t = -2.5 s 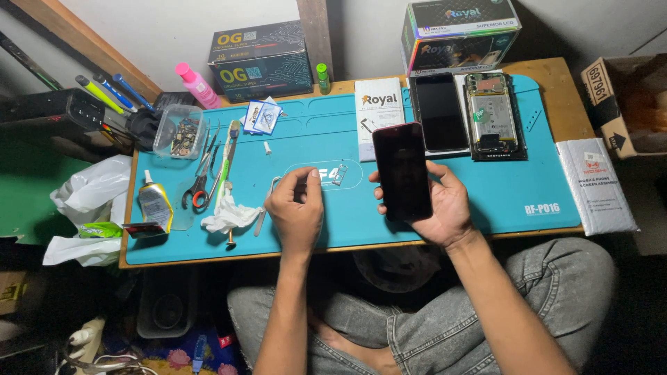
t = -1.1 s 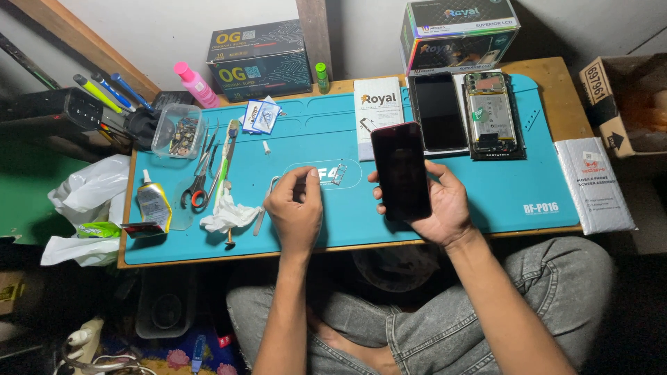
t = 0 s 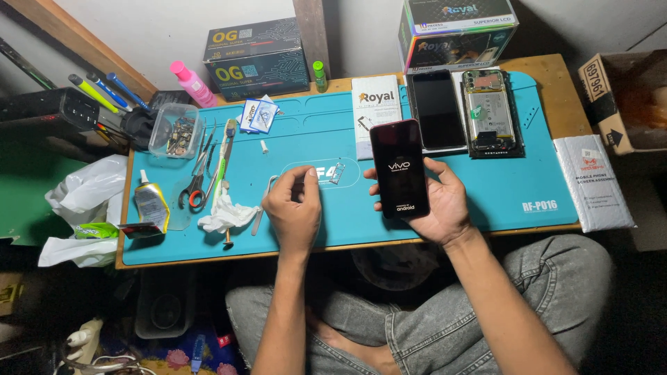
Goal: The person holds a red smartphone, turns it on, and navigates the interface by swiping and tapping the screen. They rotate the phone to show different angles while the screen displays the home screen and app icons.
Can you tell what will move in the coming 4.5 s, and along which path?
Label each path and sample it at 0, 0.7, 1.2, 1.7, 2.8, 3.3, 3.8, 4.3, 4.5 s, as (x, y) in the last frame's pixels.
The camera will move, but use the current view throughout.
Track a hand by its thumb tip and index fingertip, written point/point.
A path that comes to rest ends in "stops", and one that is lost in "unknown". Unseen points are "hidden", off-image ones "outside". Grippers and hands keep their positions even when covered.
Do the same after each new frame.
red Vivo smartphone: (400, 170) (400, 238) (402, 166) (410, 173) (414, 193) (396, 176) (388, 168) (391, 169) (388, 174)
left hand: (308, 171)/(314, 171) (442, 178)/(414, 112) (475, 276)/(439, 191) (295, 172)/(302, 154) (304, 168)/(320, 169) stops
right hand: (427, 156)/(383, 159) (425, 185)/(377, 211) (449, 146)/(380, 147) (441, 169)/(388, 150) (446, 173)/(405, 180) (424, 157)/(385, 156) (413, 156)/(379, 151) (420, 165)/(386, 154) (417, 177)/(388, 157)

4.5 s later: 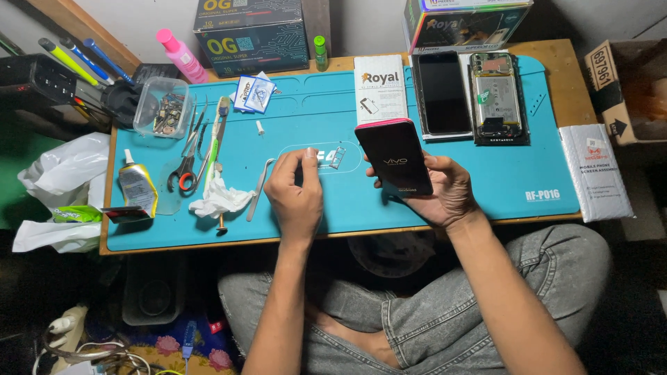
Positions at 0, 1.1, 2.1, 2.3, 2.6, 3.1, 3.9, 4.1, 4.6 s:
red Vivo smartphone: (395, 158) (395, 152) (383, 163) (376, 169) (372, 174) (424, 162) (406, 138) (403, 122) (404, 149)
left hand: (306, 148)/(319, 156) (306, 149)/(318, 158) (312, 151)/(322, 157) (343, 162)/(332, 150) (329, 157)/(329, 149) (318, 154)/(322, 151) (316, 155)/(320, 152) (318, 153)/(323, 149) (323, 148)/(328, 145)
right hand: (426, 163)/(395, 140) (422, 137)/(390, 139) (391, 166)/(383, 131) (380, 174)/(376, 136) (371, 180)/(372, 140) (438, 143)/(388, 139) (436, 135)/(406, 128) (433, 125)/(403, 115) (426, 144)/(409, 133)

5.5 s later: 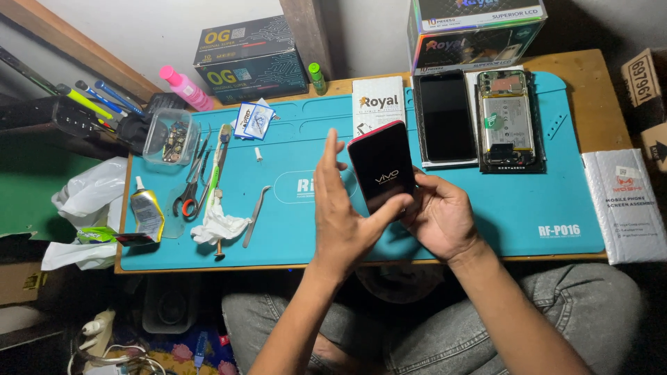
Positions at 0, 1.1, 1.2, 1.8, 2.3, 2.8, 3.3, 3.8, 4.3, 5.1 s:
red Vivo smartphone: (385, 173) (411, 185) (409, 186) (384, 182) (378, 185) (374, 190) (380, 168) (380, 175) (371, 182) (370, 186)
small SIM card tray: (332, 184) (332, 184) (332, 184) (332, 184) (332, 184) (332, 184) (332, 184) (327, 181) (327, 185) (317, 179)
left hand: (410, 200)/(327, 130) (394, 229)/(400, 190) (390, 227)/(396, 188) (387, 229)/(354, 156) (383, 230)/(346, 156) (377, 226)/(343, 160) (341, 193)/(328, 166) (322, 190)/(317, 182) (311, 192)/(313, 187) (309, 191)/(310, 186)
right hand: (419, 178)/(404, 166) (427, 178)/(421, 178) (428, 177)/(419, 177) (415, 190)/(402, 165) (409, 197)/(394, 169) (417, 200)/(392, 179) (404, 192)/(391, 152) (390, 199)/(392, 155) (378, 202)/(380, 163) (377, 205)/(378, 165)

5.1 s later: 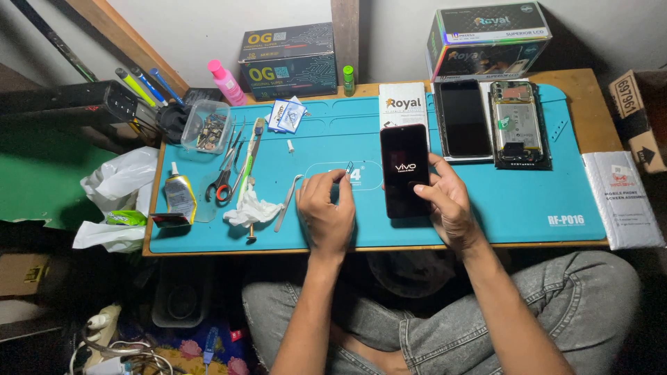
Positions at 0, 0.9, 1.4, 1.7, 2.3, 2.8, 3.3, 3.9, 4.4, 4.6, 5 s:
right hand: (413, 187)/(412, 153) (415, 185)/(414, 154) (414, 187)/(413, 152) (414, 187)/(414, 153) (421, 182)/(416, 155) (436, 177)/(426, 153) stops

